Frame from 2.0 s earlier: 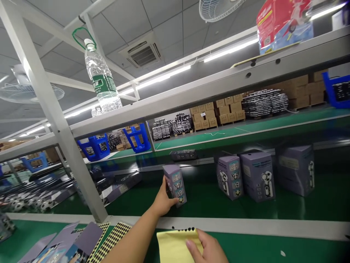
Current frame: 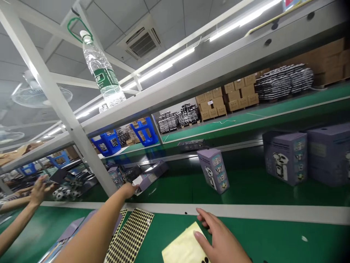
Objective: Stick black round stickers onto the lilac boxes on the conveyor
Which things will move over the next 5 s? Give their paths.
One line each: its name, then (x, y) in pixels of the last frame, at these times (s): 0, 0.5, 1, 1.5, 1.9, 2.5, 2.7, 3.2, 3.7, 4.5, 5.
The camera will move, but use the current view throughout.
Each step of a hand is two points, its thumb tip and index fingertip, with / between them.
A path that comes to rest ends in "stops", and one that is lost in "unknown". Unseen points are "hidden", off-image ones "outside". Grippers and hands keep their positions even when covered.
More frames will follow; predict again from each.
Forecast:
yellow sheet of black round stickers: (185, 248) (180, 258) outside outside outside outside outside outside outside outside outside
lilac box: (156, 172) (159, 171) (164, 161) (199, 213) outside outside outside outside (229, 171) (260, 166) (260, 166)

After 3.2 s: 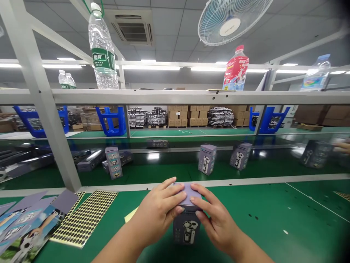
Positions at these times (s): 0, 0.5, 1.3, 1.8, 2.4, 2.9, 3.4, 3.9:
yellow sheet of black round stickers: (131, 216) (145, 222) (157, 225) (160, 229) (162, 208) (162, 206) (162, 207) (164, 198)
lilac box: (187, 217) (183, 160) (198, 159) stops
left hand: (180, 207)/(187, 191) (141, 216)/(138, 209) (157, 201)/(157, 215) (158, 205)/(157, 217) (158, 191)/(160, 194) (154, 198)/(159, 198) (159, 193)/(160, 198) (159, 192)/(161, 198)
right hand: (200, 211)/(190, 200) (186, 151)/(186, 147) (165, 202)/(166, 206) (165, 206)/(165, 210) (172, 192)/(170, 193) (172, 195)/(167, 194) (193, 168)/(190, 170) (215, 148)/(216, 149)

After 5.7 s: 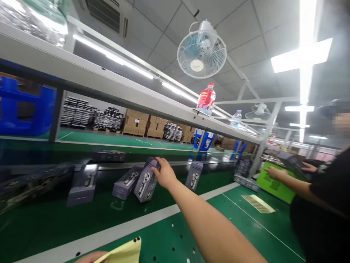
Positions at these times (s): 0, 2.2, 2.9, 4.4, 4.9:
yellow sheet of black round stickers: hidden (121, 255) (118, 262) outside outside
lilac box: (147, 180) (187, 172) stops
lilac box: (126, 183) (136, 184) (163, 177) stops
lilac box: (83, 184) (83, 184) (130, 178) (169, 176) (169, 176)
right hand: (155, 168)/(157, 158) (151, 162)/(158, 156) (137, 190)/(153, 170) (179, 167)/(179, 168) (148, 234)/(142, 245)

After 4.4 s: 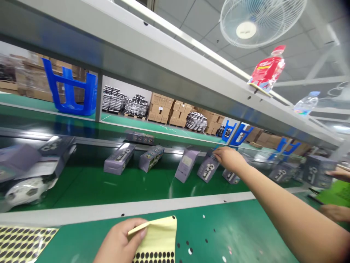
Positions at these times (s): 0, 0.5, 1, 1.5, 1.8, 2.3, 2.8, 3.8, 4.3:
yellow sheet of black round stickers: (156, 241) (155, 246) (152, 248) (153, 246) (153, 249) (154, 248) (158, 251) hidden hidden
lilac box: (120, 158) (120, 158) (120, 158) (120, 158) (120, 158) (120, 158) (120, 158) (167, 161) (179, 160)
right hand: (212, 158)/(211, 159) (180, 218)/(174, 226) (176, 218)/(173, 224) (175, 221)/(176, 222) (179, 220)/(177, 228) (179, 222)/(181, 226) (185, 223)/(184, 232) (163, 153)/(168, 149) (178, 168)/(187, 160)

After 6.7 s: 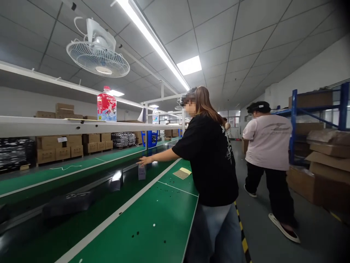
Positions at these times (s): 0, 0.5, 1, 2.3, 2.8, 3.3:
lilac box: hidden hidden hidden (90, 197) (101, 191) (101, 191)

